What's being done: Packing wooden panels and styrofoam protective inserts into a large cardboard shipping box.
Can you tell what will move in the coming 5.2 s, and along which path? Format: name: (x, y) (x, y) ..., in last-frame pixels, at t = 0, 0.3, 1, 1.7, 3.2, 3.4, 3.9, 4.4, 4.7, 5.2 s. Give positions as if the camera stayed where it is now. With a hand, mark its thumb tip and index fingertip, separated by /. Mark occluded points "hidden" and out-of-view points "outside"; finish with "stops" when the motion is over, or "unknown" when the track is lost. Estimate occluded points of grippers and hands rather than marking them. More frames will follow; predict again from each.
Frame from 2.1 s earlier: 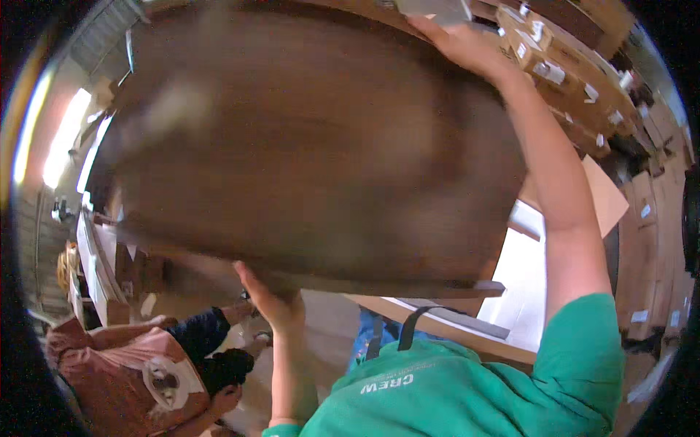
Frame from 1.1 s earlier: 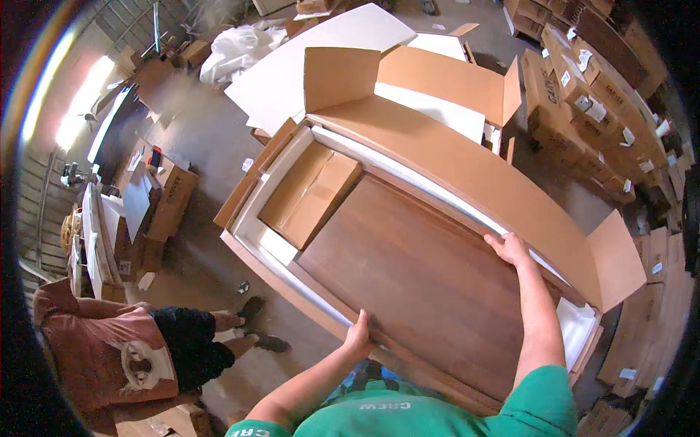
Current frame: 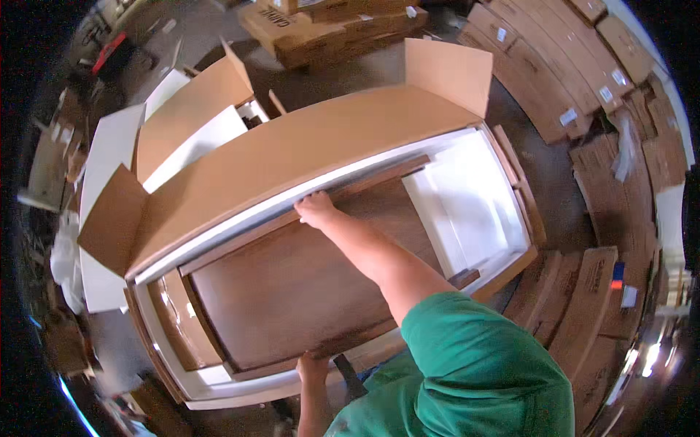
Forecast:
wide wooden panel with side rails: (312, 279) (321, 281) (333, 278) (378, 250) (376, 254) (376, 253) (368, 252) (359, 260) (361, 262) (355, 265)
left hand: (329, 358)/(321, 352) (307, 353)/(297, 346) (405, 305)/(400, 299) (453, 296)/(439, 292) (459, 301)/(436, 297) (458, 302)/(435, 298) (443, 303)/(435, 285) (442, 305)/(435, 289) (443, 305)/(435, 296) (420, 309)/(408, 289)
right hand: (302, 223)/(302, 205) (287, 230)/(287, 222) (456, 231)/(464, 210) (448, 227)/(448, 196) (465, 277)/(467, 270) (433, 266)/(429, 255) (433, 265)/(426, 252) (427, 245)/(422, 226) (425, 245)/(422, 226) (440, 251)/(435, 234)

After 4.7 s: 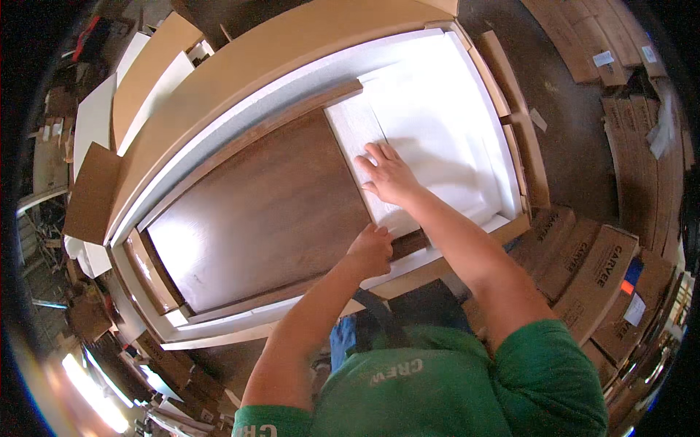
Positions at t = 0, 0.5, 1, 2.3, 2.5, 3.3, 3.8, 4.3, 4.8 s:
wide wooden panel with side rails: (262, 213) (259, 212) (306, 255) stops
long narrow wooden panel: hidden hidden hidden (609, 424) (609, 424) (628, 376) (626, 361) (652, 357) (596, 293)
left hand: (384, 264)/(379, 250) (356, 264)/(343, 238) (320, 284)/(308, 274) (407, 295)/(399, 275) (481, 304)/(478, 287) (640, 361)/(643, 344) (645, 349)/(641, 338) (655, 355)/(655, 346) (536, 394)/(546, 349)
right hand: (367, 183)/(360, 160) (387, 193)/(379, 171) (399, 224)/(391, 206) (574, 405)/(579, 400) (582, 426)/(585, 426) (584, 413)/(580, 411) (579, 413)/(579, 417) (617, 421)/(618, 417) unknown

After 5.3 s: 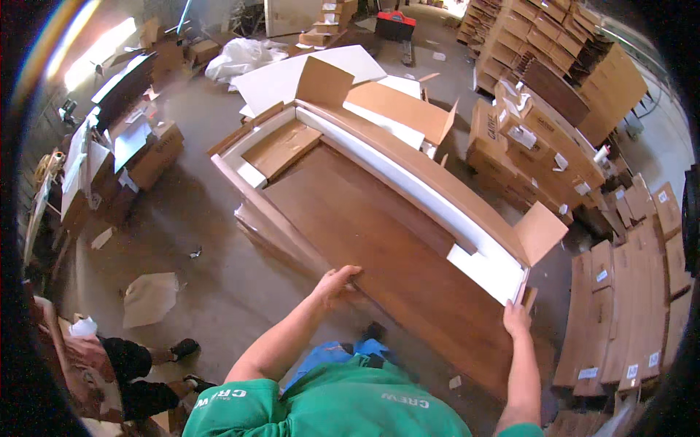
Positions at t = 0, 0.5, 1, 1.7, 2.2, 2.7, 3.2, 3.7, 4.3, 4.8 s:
long narrow wooden panel: (394, 262) (389, 230) (389, 237) (400, 242) (383, 232) (392, 246) (402, 239) (399, 241) (386, 227) (386, 227)
left hand: (360, 272)/(357, 275) (338, 225)/(338, 228) (327, 217)/(330, 225) (335, 215)/(332, 231) (341, 222)/(337, 233) (333, 222)/(329, 227) (360, 256)/(362, 240) (357, 264)/(371, 246) (332, 309)/(332, 303) (271, 393)/(267, 388)
right hand: (509, 300)/(511, 313) (464, 251)/(466, 267) (445, 240)/(444, 255) (454, 275)/(452, 288) (465, 312)/(454, 315) (453, 304)/(438, 318) (475, 276)/(477, 278) (467, 278)/(479, 267) (440, 355)/(442, 345) (449, 337)/(449, 328)

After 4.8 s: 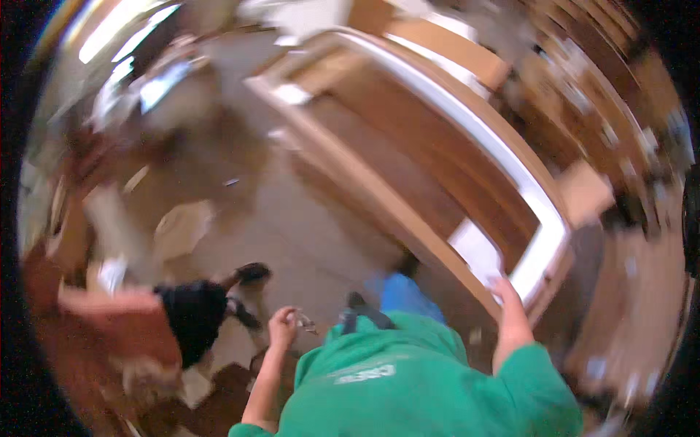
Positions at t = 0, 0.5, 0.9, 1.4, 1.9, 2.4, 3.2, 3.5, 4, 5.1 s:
long white styrofoam strip: hidden outside outside outside outside outside outside (279, 111) (446, 186) (452, 196)
left hand: (296, 315)/(294, 310) (287, 358)/(284, 355) (343, 432)/(342, 430) unknown
right hand: (485, 287)/(486, 278) (394, 195)/(394, 180) (289, 239)/(263, 220) (271, 414)/(263, 411) outside outside outside (464, 207)/(456, 190) (504, 255)/(505, 252) (487, 227)/(488, 229)

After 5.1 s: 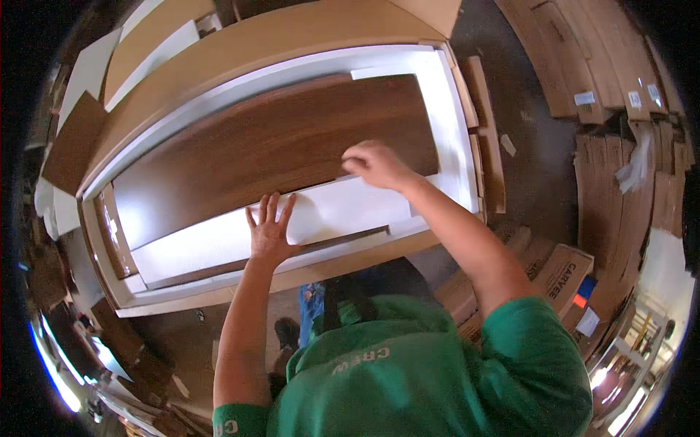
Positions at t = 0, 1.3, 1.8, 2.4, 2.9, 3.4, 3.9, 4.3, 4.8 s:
long white styrofoam strip: (279, 224) (286, 216) (272, 254) (272, 254) (272, 254) (272, 254) (272, 254) (276, 230) (276, 221)
small wooden block: hidden hidden hidden hidden hidden (203, 323) (391, 302) (418, 190) (414, 193)
left hand: (300, 247)/(293, 196) (296, 241)/(279, 203) (377, 171)/(400, 142) (443, 230)/(465, 218) (341, 232)/(326, 213) (210, 349)/(204, 316) (395, 304)/(384, 289) (336, 236)/(321, 225) (335, 236)/(326, 209)
right hand: (347, 172)/(350, 164) (419, 209)/(417, 200) (545, 295)/(550, 290) outside (521, 335)/(522, 331) (501, 280)/(502, 273) (407, 305)/(410, 284) (429, 200)/(428, 182) (428, 200)/(424, 186)

